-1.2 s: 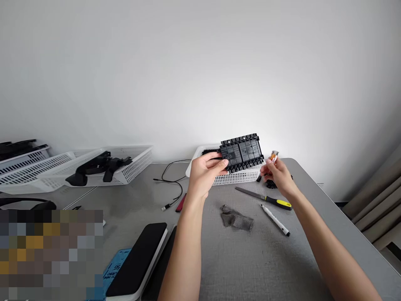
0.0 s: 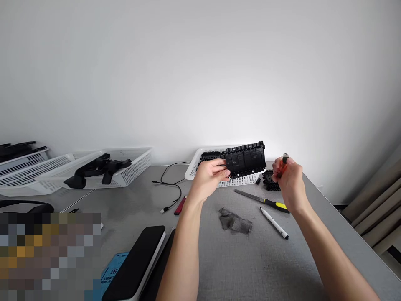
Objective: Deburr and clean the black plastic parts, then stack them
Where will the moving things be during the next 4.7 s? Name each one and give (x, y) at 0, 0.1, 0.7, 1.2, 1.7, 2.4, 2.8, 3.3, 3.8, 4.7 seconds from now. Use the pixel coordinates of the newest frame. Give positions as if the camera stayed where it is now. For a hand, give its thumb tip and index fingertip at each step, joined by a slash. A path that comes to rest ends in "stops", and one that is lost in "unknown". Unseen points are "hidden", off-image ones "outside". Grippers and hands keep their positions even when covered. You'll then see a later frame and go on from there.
black plastic tank chassis part: (245, 160) (247, 160) (256, 160) (260, 163) (248, 160) (247, 160) (260, 163) (258, 162) (246, 161) (250, 168)
orange lighter: (274, 174) (274, 175) (241, 182) (247, 178) (258, 173) (253, 177) (244, 182) (250, 177) (270, 167) (276, 162)
left hand: (234, 171)/(234, 166) (236, 172)/(234, 167) (238, 174)/(244, 170) (240, 175)/(246, 171) (235, 173)/(234, 165) (236, 173)/(237, 165) (237, 176)/(246, 174) (241, 175)/(244, 171) (233, 171)/(232, 163) (240, 169)/(240, 158)

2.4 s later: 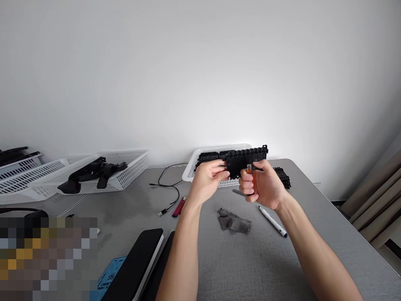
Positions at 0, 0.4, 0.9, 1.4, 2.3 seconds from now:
black plastic tank chassis part: (244, 160) (256, 162) (255, 161) (243, 161) (247, 168)
orange lighter: (249, 176) (241, 182) (247, 177) (266, 166) (272, 161)
left hand: (233, 173)/(233, 165) (233, 176)/(242, 173) (237, 175)/(241, 170) (230, 171)/(229, 163) (237, 168)/(236, 158)
right hand: (252, 165)/(254, 178) (242, 173)/(243, 184) (249, 169)/(251, 178) (270, 155)/(271, 167) (255, 157)/(266, 169)

